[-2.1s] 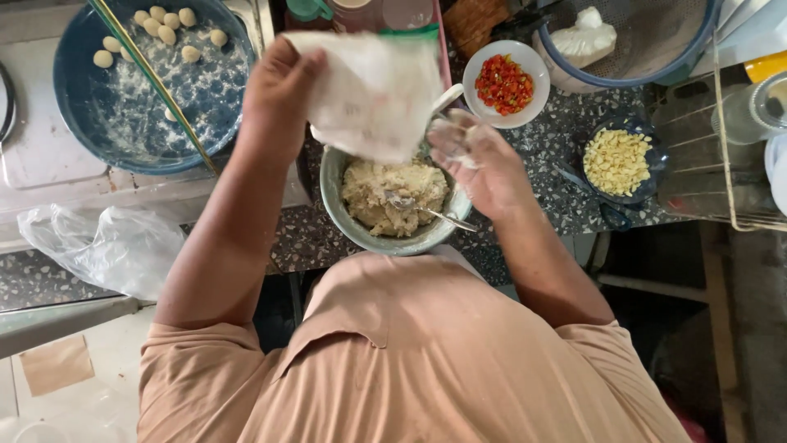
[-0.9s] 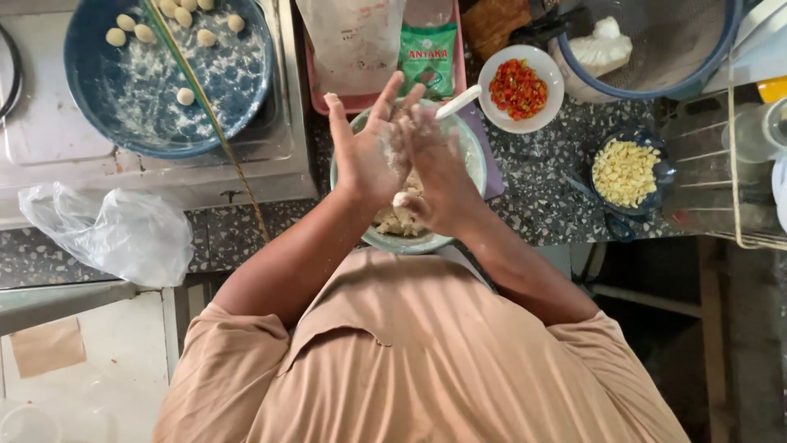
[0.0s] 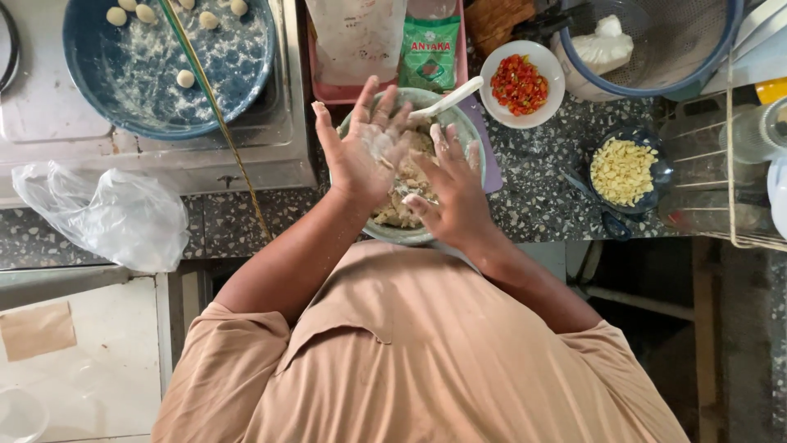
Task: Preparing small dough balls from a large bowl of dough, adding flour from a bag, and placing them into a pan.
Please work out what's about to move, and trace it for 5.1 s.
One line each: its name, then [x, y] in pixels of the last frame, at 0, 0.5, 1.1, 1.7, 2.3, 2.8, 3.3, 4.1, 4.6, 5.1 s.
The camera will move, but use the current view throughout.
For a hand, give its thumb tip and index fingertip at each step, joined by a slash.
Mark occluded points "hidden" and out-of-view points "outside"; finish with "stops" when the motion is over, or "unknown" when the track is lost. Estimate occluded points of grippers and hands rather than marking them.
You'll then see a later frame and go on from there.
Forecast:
left hand: [316, 108]/[380, 78] [363, 130]/[389, 106] [342, 128]/[373, 123] [346, 129]/[376, 126] [342, 119]/[396, 110] [316, 128]/[401, 113] [313, 125]/[397, 105] [301, 152]/[381, 123] [300, 149]/[372, 110] [298, 143]/[380, 112]
right hand: [401, 210]/[410, 149] [430, 177]/[431, 167] [413, 192]/[404, 164] [423, 191]/[416, 181] [377, 200]/[377, 161] [369, 238]/[378, 157] [367, 266]/[359, 178] [359, 259]/[361, 177] [352, 231]/[378, 144] [331, 245]/[351, 150]

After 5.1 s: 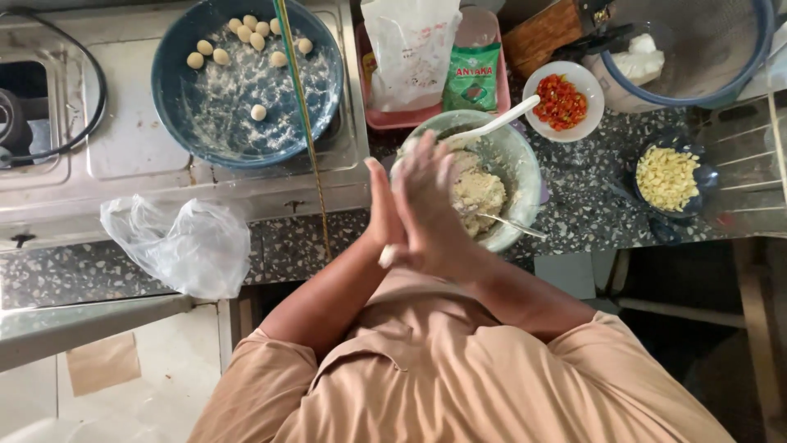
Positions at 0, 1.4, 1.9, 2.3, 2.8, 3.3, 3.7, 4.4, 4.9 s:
small dough ball: hidden hidden hidden [417, 137] [445, 165] [432, 176] [432, 180] [413, 175] hidden
left hand: [358, 162]/[427, 131] [376, 135]/[445, 106] [360, 152]/[426, 123] [363, 144]/[407, 115] [424, 167]/[432, 135] [431, 176]/[438, 164] [433, 177]/[437, 168] [391, 158]/[412, 145] [379, 153]/[444, 145]
right hand: [390, 253]/[407, 164] [403, 245]/[412, 160] [396, 226]/[405, 148] [440, 172]/[441, 146] [450, 176]/[459, 150] [441, 183]/[445, 167] [448, 195]/[452, 182] [447, 194]/[449, 158] [423, 272]/[411, 189]

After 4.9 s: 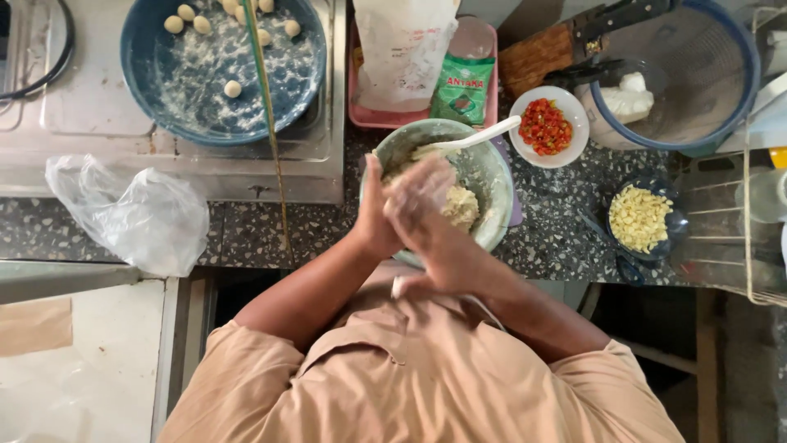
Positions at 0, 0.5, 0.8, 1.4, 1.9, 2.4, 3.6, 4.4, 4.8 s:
left hand: [368, 157]/[434, 158] [337, 155]/[420, 145] [328, 147]/[408, 131] [286, 91]/[321, 78] [403, 152]/[417, 141] [405, 155]/[418, 145] [559, 167]/[575, 140] [676, 288]/[702, 269] [441, 179]/[448, 165]
right hand: [398, 283]/[396, 198] [402, 267]/[402, 183] [396, 270]/[396, 188] [437, 239]/[429, 210] [471, 203]/[469, 192] [454, 204]/[461, 195] [380, 189]/[376, 178] [494, 160]/[500, 153] [472, 205]/[461, 191]

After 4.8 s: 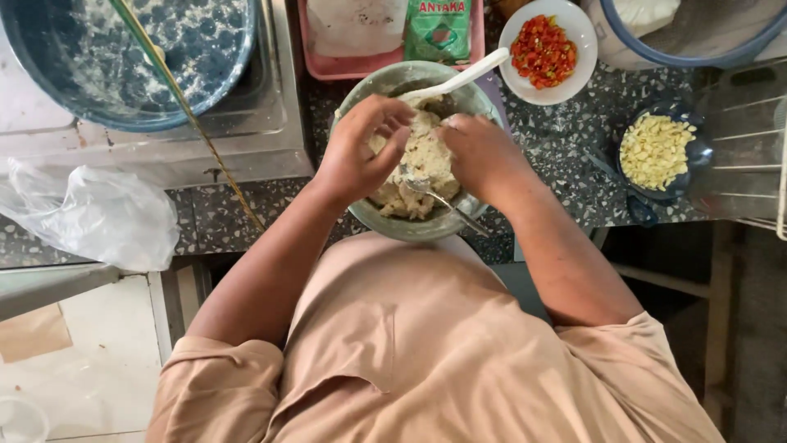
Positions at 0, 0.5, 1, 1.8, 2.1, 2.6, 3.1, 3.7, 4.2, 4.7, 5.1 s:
small dough ball: hidden hidden hidden [386, 147] [378, 155] hidden hidden hidden [363, 127] [366, 127] hidden
left hand: [409, 133]/[416, 113] [398, 129]/[399, 115] [399, 122]/[409, 108] [292, 105]/[381, 68] [286, 105]/[381, 63] [307, 96]/[406, 63] [289, 89]/[395, 47] [286, 87]/[401, 44] [296, 92]/[372, 74] [324, 101]/[366, 90] [382, 128]/[393, 103]
right hand: [452, 158]/[438, 141] [451, 157]/[446, 138] [430, 164]/[459, 96] [382, 238]/[382, 144] [377, 254]/[377, 150] [373, 269]/[370, 160] [367, 251]/[364, 148] [379, 245]/[368, 154] [445, 160]/[437, 149] [406, 188]/[422, 133] [390, 215]/[412, 130]

